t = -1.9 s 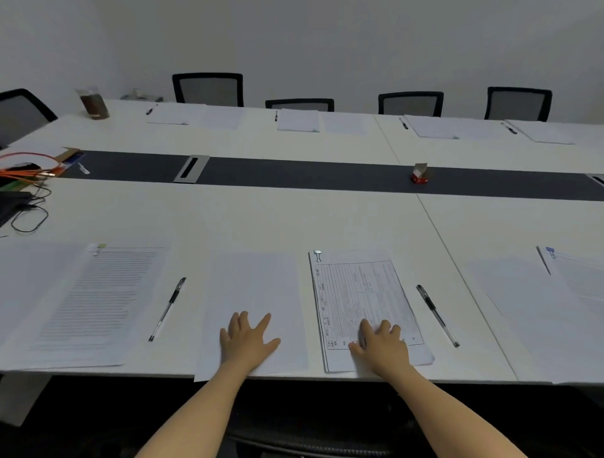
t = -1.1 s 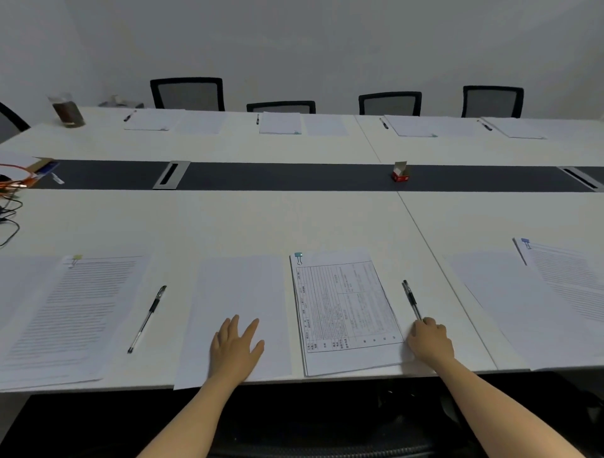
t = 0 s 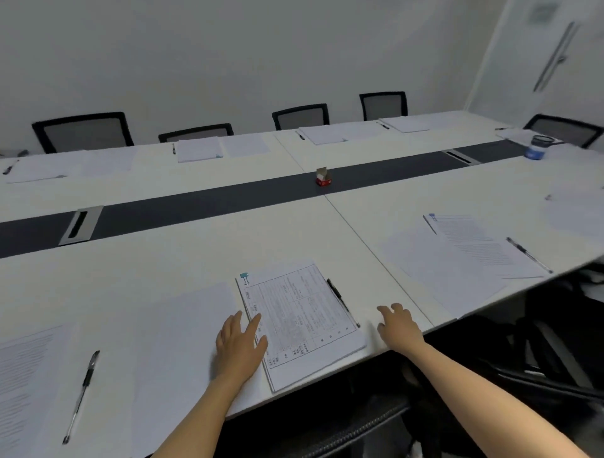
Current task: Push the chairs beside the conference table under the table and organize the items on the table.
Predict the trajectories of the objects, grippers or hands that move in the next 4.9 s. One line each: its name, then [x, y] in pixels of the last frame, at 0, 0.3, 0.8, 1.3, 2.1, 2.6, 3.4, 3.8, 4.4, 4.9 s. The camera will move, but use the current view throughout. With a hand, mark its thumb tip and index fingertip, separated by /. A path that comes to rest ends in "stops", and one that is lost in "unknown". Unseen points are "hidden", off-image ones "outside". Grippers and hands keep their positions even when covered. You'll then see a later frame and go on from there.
black mesh office chair: [510, 387] [510, 387] [510, 387] [532, 418] [528, 367] [529, 349] [537, 338] stops
blank white sheet: [434, 269] [434, 269] [434, 269] [434, 269] [434, 269] [434, 269] [453, 267] [443, 269] [426, 269] [438, 268]
clipped printed text document: [477, 246] [477, 246] [477, 246] [477, 246] [477, 246] [477, 246] [474, 252] [465, 252] [454, 257] [455, 262]
left hand: [263, 329]/[256, 307] [353, 320]/[348, 295] [529, 391]/[524, 349] [540, 396]/[532, 359] [574, 360]/[536, 343] [543, 332]/[514, 320] [514, 290]/[491, 285] [492, 298]/[470, 284] [463, 301]/[448, 284] [467, 299]/[454, 283]
right hand: [383, 321]/[380, 302] [489, 340]/[490, 320] outside outside outside/[598, 317] [602, 297]/[584, 295] [566, 276]/[548, 265] [530, 272]/[511, 264] [525, 281]/[503, 275] [530, 280]/[509, 272]

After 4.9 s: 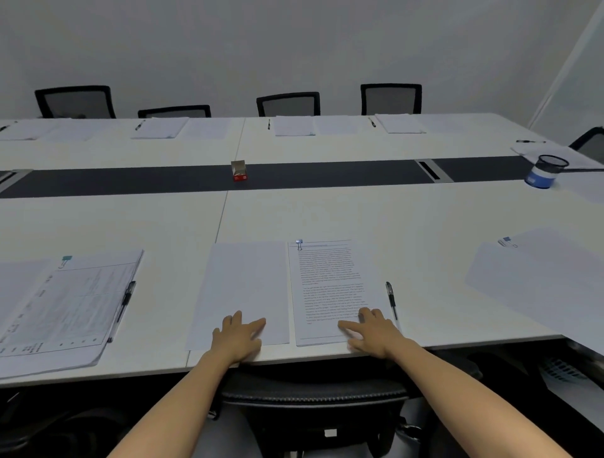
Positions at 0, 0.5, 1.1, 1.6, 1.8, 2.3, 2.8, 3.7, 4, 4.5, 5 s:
blank white sheet: [242, 294] [274, 286] stops
black mesh office chair: [528, 415] [528, 415] [528, 415] [528, 415] [528, 415] [528, 415] [528, 415] outside outside outside outside
left hand: [257, 338]/[264, 315] [314, 342]/[324, 326] [315, 331]/[328, 323] [317, 329]/[325, 325] [338, 317]/[345, 306] [528, 388]/[539, 368] outside outside outside outside outside
right hand: [348, 335]/[339, 319] [404, 331]/[408, 327] [409, 312]/[406, 312] [409, 304]/[410, 309] [439, 312]/[443, 308] outside unknown

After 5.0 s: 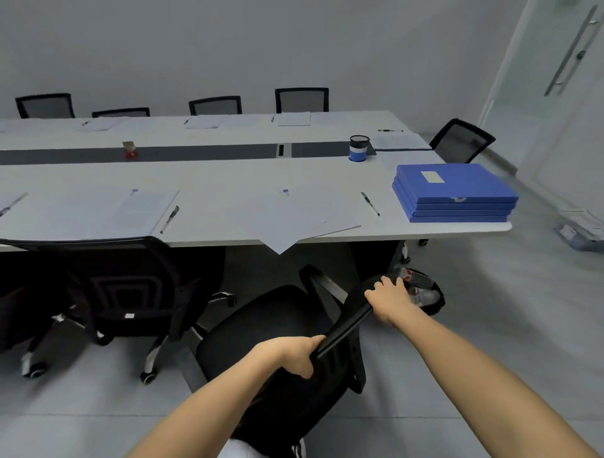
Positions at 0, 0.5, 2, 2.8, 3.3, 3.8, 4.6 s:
black mesh office chair: [302, 359] [286, 331] [288, 266] [307, 263] stops
blank white sheet: [281, 221] [281, 221] [281, 221] [275, 221] [261, 216] [258, 213] [256, 207]
left hand: [305, 370]/[324, 331] [256, 308]/[277, 296] [290, 225]/[285, 238] [284, 227]/[282, 220] [279, 233]/[275, 222] [260, 236]/[267, 224] [259, 226]/[267, 214]
right hand: [383, 301]/[373, 294] [357, 288]/[349, 279] [332, 249]/[338, 238] [328, 219]/[331, 211] [320, 224]/[327, 211] [318, 223]/[326, 213] [362, 207]/[368, 205]

